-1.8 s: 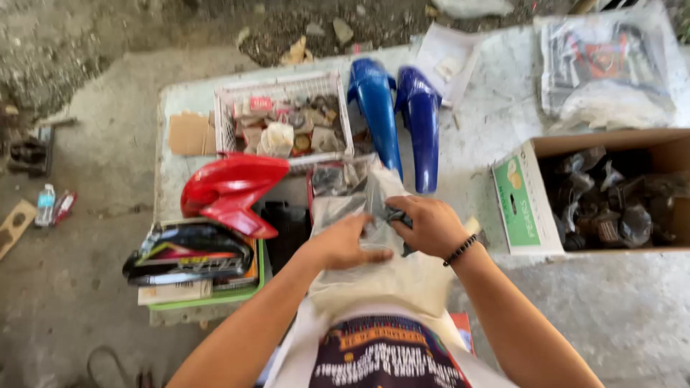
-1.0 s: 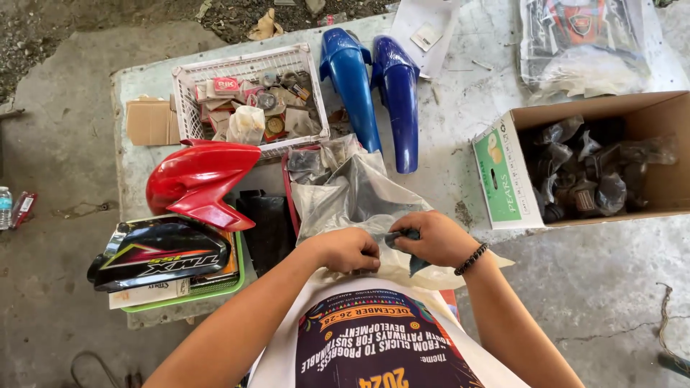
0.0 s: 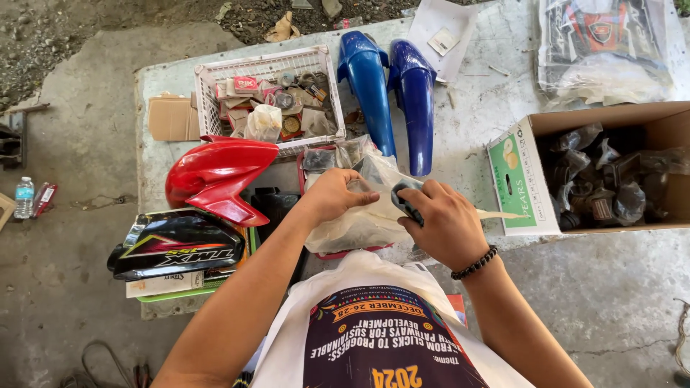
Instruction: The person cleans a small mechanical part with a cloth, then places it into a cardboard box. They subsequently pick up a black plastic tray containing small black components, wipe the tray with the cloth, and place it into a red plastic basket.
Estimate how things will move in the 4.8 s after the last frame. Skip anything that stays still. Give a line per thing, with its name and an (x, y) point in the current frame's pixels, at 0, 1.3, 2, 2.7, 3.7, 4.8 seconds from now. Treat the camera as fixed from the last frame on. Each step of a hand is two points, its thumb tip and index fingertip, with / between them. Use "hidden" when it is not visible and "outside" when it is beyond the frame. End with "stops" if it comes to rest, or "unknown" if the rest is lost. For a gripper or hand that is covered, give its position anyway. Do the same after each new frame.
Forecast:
translucent yellowish plastic bag: (369, 212) (369, 223) (393, 199) (391, 185) (391, 161) (388, 169)
dark grey-blue cloth: (406, 200) hidden (447, 227) (397, 201) (400, 179) (410, 199)
left hand: (379, 199)/(369, 197) (371, 200)/(366, 181) (390, 183)/(391, 200) (381, 169)/(389, 180) (366, 151)/(375, 159) (364, 162)/(368, 173)
right hand: (405, 223)/(402, 193) (381, 219)/(389, 227) (429, 217)/(435, 212) (391, 202)/(403, 184) (404, 173)/(406, 166) (401, 155)/(404, 172)

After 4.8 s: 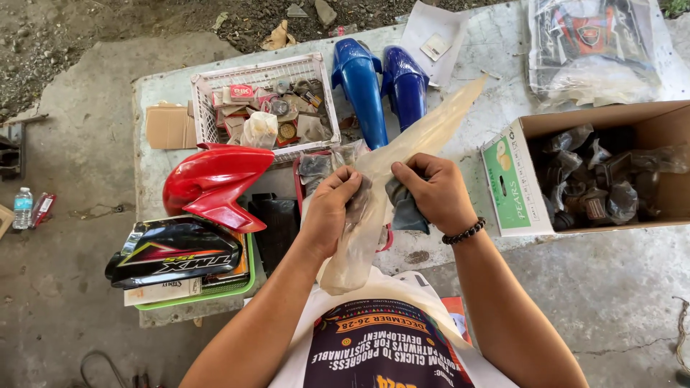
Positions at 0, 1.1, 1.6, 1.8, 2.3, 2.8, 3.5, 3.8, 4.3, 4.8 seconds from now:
translucent yellowish plastic bag: (383, 178) (377, 196) (373, 217) (368, 205) (368, 198) (367, 196) (366, 202) (358, 201) (362, 208) (349, 193)
dark grey-blue cloth: (405, 207) (450, 158) (400, 168) (384, 246) (379, 225) (411, 214) (386, 211) (375, 221) (380, 194) (372, 192)
left hand: (358, 172)/(362, 182) (382, 160)/(392, 165) (381, 166)/(385, 171) (374, 161)/(380, 164) (375, 153)/(387, 156) (358, 145)/(369, 143) (362, 153)/(372, 146) (355, 153)/(365, 147) (368, 159)/(376, 152) (341, 142)/(353, 124)
right hand: (395, 163)/(398, 181) (457, 126)/(472, 117) (395, 159)/(399, 152) (362, 230)/(363, 221) (372, 224)/(373, 216) (381, 178)/(384, 189) (384, 176)/(392, 181) (360, 209)/(374, 190) (368, 193)/(380, 160) (339, 249)/(356, 187)

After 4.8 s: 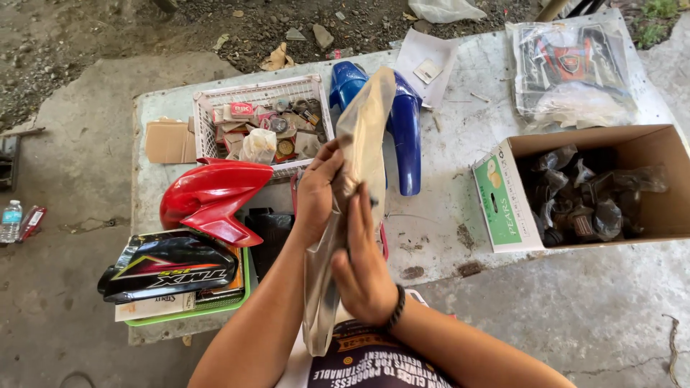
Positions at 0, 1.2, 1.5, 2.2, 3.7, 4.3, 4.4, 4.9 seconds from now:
translucent yellowish plastic bag: (345, 205) (335, 212) (338, 213) (342, 201) (393, 189) (385, 189) (383, 186) (397, 203)
dark grey-blue cloth: (369, 202) (352, 211) (377, 215) (383, 202) (385, 272) (382, 277) (382, 276) (395, 269)
left hand: (338, 156)/(349, 140) (333, 162)/(340, 150) (321, 155)/(334, 134) (328, 145)/(338, 128) (360, 198)/(369, 210) (345, 196)/(355, 203) (342, 197)/(351, 202) (367, 218)/(358, 244)
right hand: (337, 255)/(353, 197) (350, 223)/(353, 189) (396, 208)/(389, 182) (377, 178)/(380, 174) (355, 236)/(358, 246) (375, 241)/(379, 255) (376, 242)/(380, 255) (361, 280)/(388, 287)

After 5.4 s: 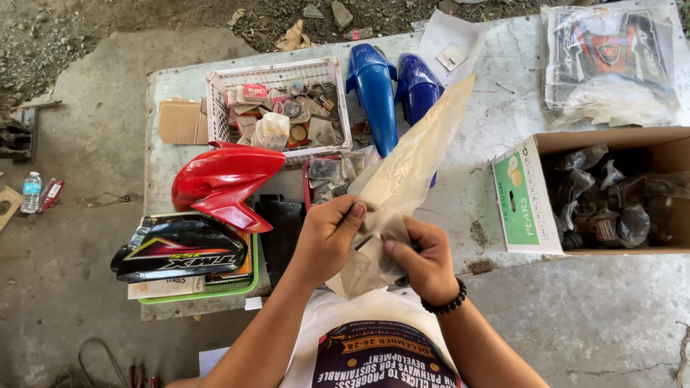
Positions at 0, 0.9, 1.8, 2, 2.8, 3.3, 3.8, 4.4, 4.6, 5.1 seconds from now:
translucent yellowish plastic bag: (399, 189) (394, 176) (396, 185) (393, 182) (380, 192) (373, 211) (398, 190) (378, 217) (366, 213) (371, 216)
dark grey-blue cloth: (403, 275) (418, 202) (345, 224) (348, 213) (393, 186) (395, 192) (346, 211) (378, 167) (377, 207) (370, 217)
left hand: (364, 205)/(374, 223) (344, 194)/(360, 190) (324, 198)/(353, 198) (327, 198)/(353, 194) (334, 178)/(362, 178) (363, 218)/(365, 183) (354, 199)/(363, 179) (355, 214)/(370, 196) (347, 206)/(358, 182) (358, 207)/(367, 194)
right hand: (383, 244)/(396, 257) (443, 186)/(455, 178) (352, 231)/(342, 228) (354, 222)/(348, 217) (385, 181)/(386, 151) (380, 171)/(380, 179) (334, 212)/(330, 204) (381, 149)/(382, 152) (382, 185)/(385, 183) (361, 202)/(362, 196)

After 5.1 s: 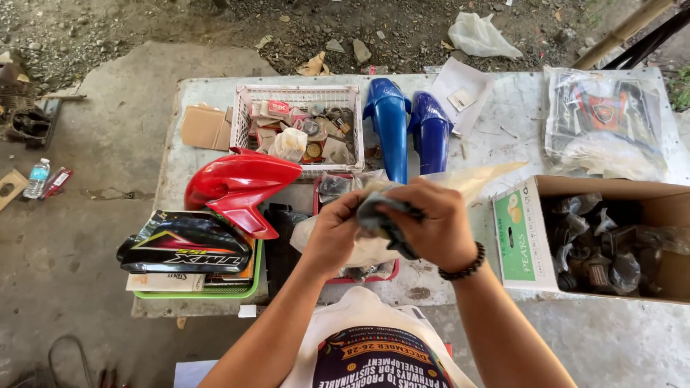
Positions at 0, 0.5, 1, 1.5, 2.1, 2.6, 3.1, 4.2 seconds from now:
translucent yellowish plastic bag: (383, 221) (380, 223) (386, 216) (388, 215) (379, 224) (382, 226) (383, 229) (388, 161)
dark grey-blue cloth: (385, 219) (403, 198) (370, 205) (372, 212) (421, 187) (410, 194) (411, 211) (455, 150)
left hand: (371, 211)/(381, 199) (363, 206)/(379, 190) (359, 208)/(375, 196) (366, 219)/(383, 207) (357, 211)/(374, 198) (359, 207)/(375, 199) (377, 212)/(392, 201) (394, 210)/(398, 179)
right hand: (378, 204)/(380, 198) (396, 180)/(403, 174) (369, 200)/(366, 192) (376, 212)/(374, 205) (426, 163)/(423, 165) (400, 172)/(403, 168) (390, 199)/(394, 204) (433, 134)/(441, 129)

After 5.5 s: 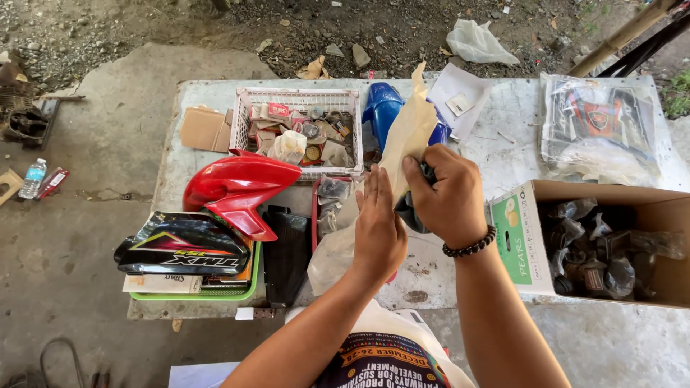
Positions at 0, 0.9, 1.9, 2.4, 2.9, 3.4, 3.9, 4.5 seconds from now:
translucent yellowish plastic bag: (386, 178) (396, 208) (384, 221) (379, 219) (380, 215) (383, 217) (365, 221) (380, 219)
dark grey-blue cloth: (416, 196) (474, 216) (483, 215) (462, 208) (459, 176) (471, 161) (423, 199) (468, 172)
left hand: (391, 216)/(384, 171) (397, 153)/(397, 148) (412, 175)/(405, 191) (420, 175)/(427, 172) (412, 165)/(425, 168) (400, 176)/(422, 168) (409, 185)/(422, 170) (404, 182)/(415, 162)
right hand: (412, 153)/(420, 178) (460, 187)/(473, 190) (469, 161)/(475, 192) (451, 158)/(454, 182) (459, 176)/(489, 155) (487, 152)/(491, 144) (396, 207)/(422, 179) (473, 154)/(477, 149)

